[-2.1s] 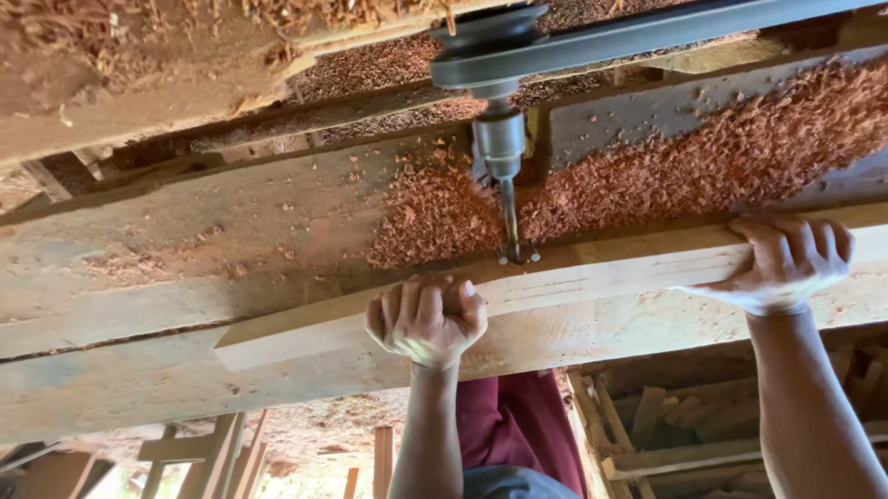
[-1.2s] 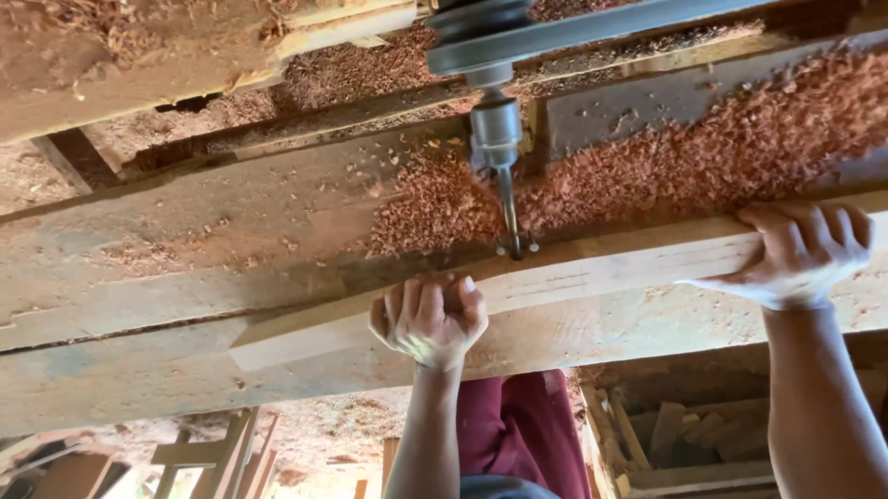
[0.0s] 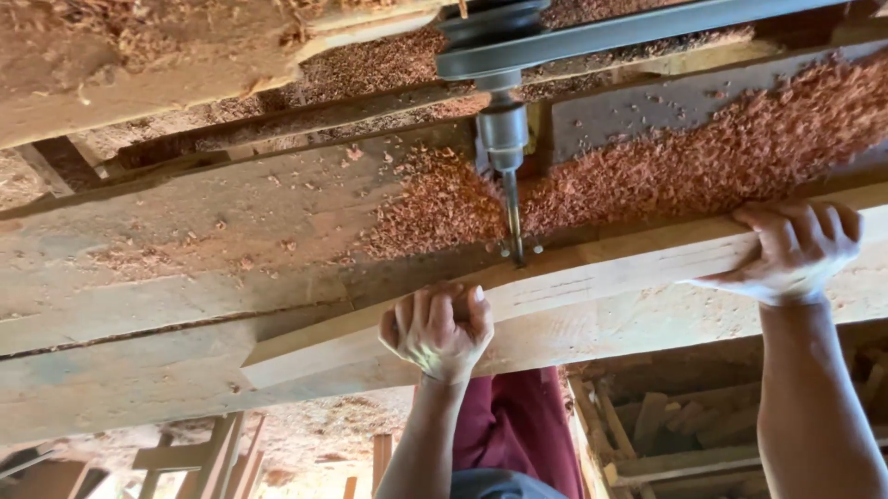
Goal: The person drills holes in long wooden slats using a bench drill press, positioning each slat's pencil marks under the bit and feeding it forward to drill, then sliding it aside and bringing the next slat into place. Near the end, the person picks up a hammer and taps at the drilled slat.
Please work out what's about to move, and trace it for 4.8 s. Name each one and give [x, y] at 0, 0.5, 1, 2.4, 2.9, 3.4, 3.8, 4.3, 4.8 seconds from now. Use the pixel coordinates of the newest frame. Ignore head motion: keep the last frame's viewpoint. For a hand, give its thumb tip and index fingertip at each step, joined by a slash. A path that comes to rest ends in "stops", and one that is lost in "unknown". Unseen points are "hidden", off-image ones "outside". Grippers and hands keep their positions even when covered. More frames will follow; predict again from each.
long curved wooden slat: [569, 279] [568, 280] [572, 281] [568, 288] [569, 272] [572, 266] [567, 294] [551, 312] [552, 313]
left hand: [474, 281]/[460, 293] [473, 275]/[460, 291] [474, 286]/[461, 297] [471, 280]/[460, 294] [472, 279]/[457, 284] [470, 262]/[456, 270] [474, 301]/[456, 305] [522, 342]/[485, 309] [510, 327]/[466, 311]

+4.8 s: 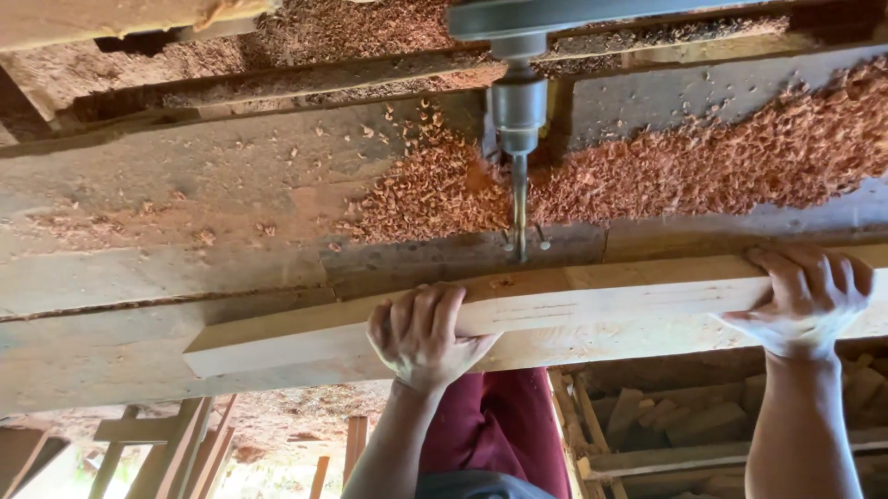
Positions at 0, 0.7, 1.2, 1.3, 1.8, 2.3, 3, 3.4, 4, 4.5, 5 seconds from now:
long curved wooden slat: [547, 301] [549, 291] [555, 295] [558, 294] [565, 288] [565, 283] [543, 288] [544, 290] [556, 276] [527, 292] [528, 295]
left hand: [502, 313]/[456, 292] [472, 300]/[455, 289] [470, 304]/[457, 291] [472, 304]/[458, 290] [478, 289]/[465, 274] [478, 283]/[462, 279] [446, 294]/[441, 306] [452, 289]/[444, 299] [464, 273]/[456, 283] [433, 291]/[422, 307] [454, 299]/[452, 295]
right hand: [715, 304]/[761, 270] [716, 295]/[770, 254] [718, 307]/[777, 264] [718, 309]/[778, 265] [714, 302]/[775, 262] [708, 287]/[774, 247] [697, 280]/[767, 243] [708, 290]/[768, 250] [709, 286]/[772, 249] [677, 292]/[747, 261] [688, 284]/[748, 259]

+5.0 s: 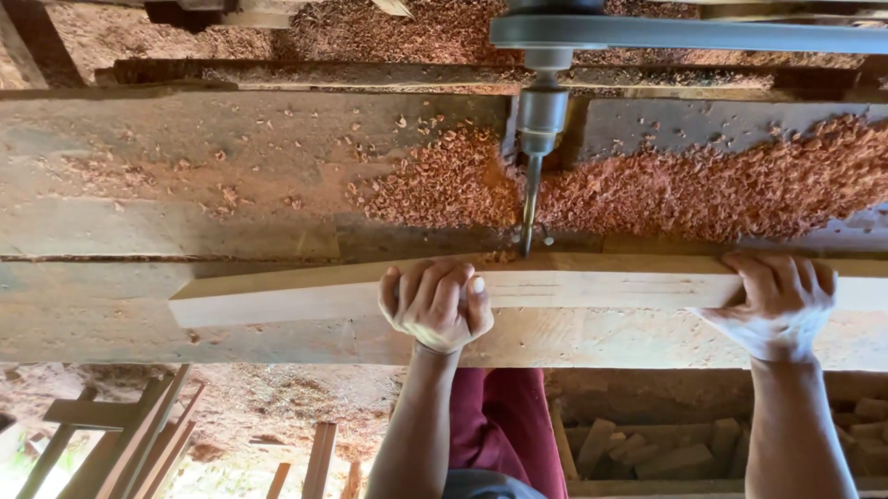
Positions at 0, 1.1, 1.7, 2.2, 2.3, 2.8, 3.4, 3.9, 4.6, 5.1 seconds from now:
long curved wooden slat: [534, 281] [543, 284] [545, 280] [541, 280] [542, 281] [539, 275] [534, 256] [531, 255] [540, 272] [537, 274]
left hand: [473, 271]/[468, 271] [482, 276]/[477, 268] [488, 273]/[479, 263] [486, 275]/[477, 262] [485, 274]/[477, 262] [485, 269]/[475, 257] [479, 236]/[469, 241] [465, 238]/[455, 258] [476, 257]/[466, 269] [472, 254]/[463, 266]
right hand: [677, 284]/[732, 262] [695, 295]/[741, 258] [701, 297]/[744, 257] [730, 301]/[762, 246] [728, 287]/[763, 241] [734, 272]/[763, 237] [725, 253]/[751, 235] [728, 236]/[758, 246] [724, 239]/[763, 264] [733, 237]/[770, 267]

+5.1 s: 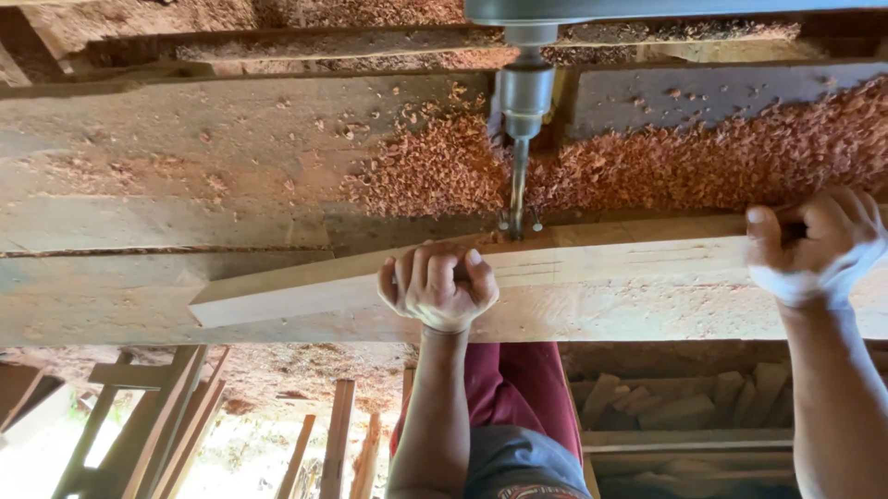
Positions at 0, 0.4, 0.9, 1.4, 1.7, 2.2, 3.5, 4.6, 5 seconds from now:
left hand: [468, 246]/[459, 258] [469, 247]/[461, 255] [467, 251]/[461, 252] [467, 247]/[463, 250] [468, 246]/[463, 249] [471, 234]/[467, 242] [483, 254]/[475, 259] stops
right hand: [761, 215]/[801, 247] [768, 220]/[799, 253] [768, 221]/[803, 257] [772, 221]/[799, 253] [770, 220]/[796, 252] [772, 213]/[794, 247] [757, 196]/[785, 222] [771, 205]/[788, 238] [775, 204]/[787, 238]

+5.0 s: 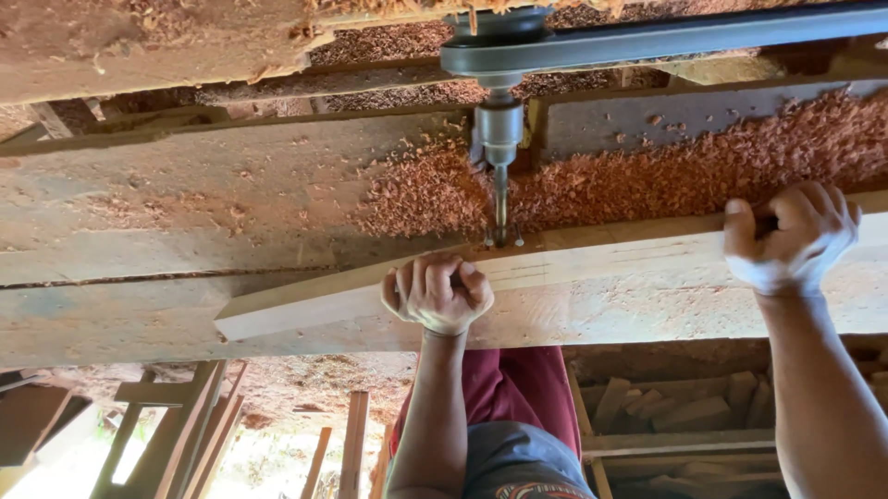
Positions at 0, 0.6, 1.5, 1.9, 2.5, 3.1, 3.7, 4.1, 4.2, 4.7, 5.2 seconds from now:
left hand: [460, 257]/[457, 262] [458, 259]/[456, 263] [462, 262]/[458, 262] [462, 261]/[457, 259] [467, 256]/[462, 255] [466, 248]/[462, 249] [421, 257]/[404, 276] [422, 269]/[412, 288] [421, 264]/[412, 283] [428, 250]/[414, 270] [427, 251]/[412, 266]
right hand: [755, 201]/[769, 233] [759, 204]/[777, 239] [771, 209]/[783, 245] [773, 214]/[784, 246] [775, 214]/[785, 247] [775, 211]/[782, 247] [758, 207]/[764, 240] [747, 189]/[758, 224] [750, 191]/[759, 224] [755, 205]/[762, 239] [752, 238]/[749, 262]

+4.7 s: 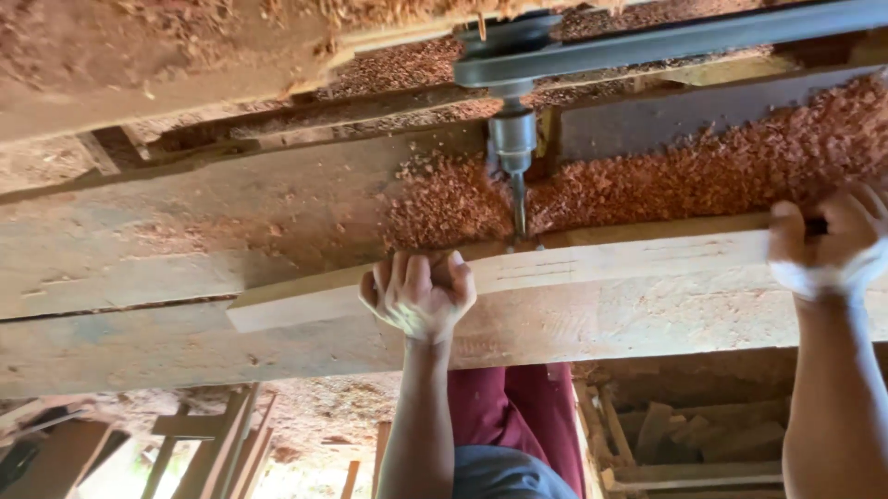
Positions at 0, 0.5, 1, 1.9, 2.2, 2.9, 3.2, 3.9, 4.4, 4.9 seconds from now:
long curved wooden slat: [555, 262] [552, 268] [544, 275] [557, 268] [555, 263] [543, 262] [551, 278] [558, 262] [554, 263] [544, 278]
left hand: [451, 250]/[436, 271] [449, 250]/[434, 267] [438, 261]/[424, 281] [444, 258]/[433, 279] [448, 254]/[430, 273] [433, 249]/[416, 269] [445, 291]/[435, 311] [455, 250]/[439, 267] [445, 250]/[425, 266] [439, 271]/[425, 285]
right hand: [797, 202]/[807, 239] [796, 239]/[794, 265] [784, 228]/[790, 252] [814, 226]/[807, 253] [809, 219]/[804, 244] [794, 214]/[791, 251] [784, 193]/[797, 236] [795, 224]/[795, 254] [786, 211]/[776, 252] [739, 236]/[740, 267]

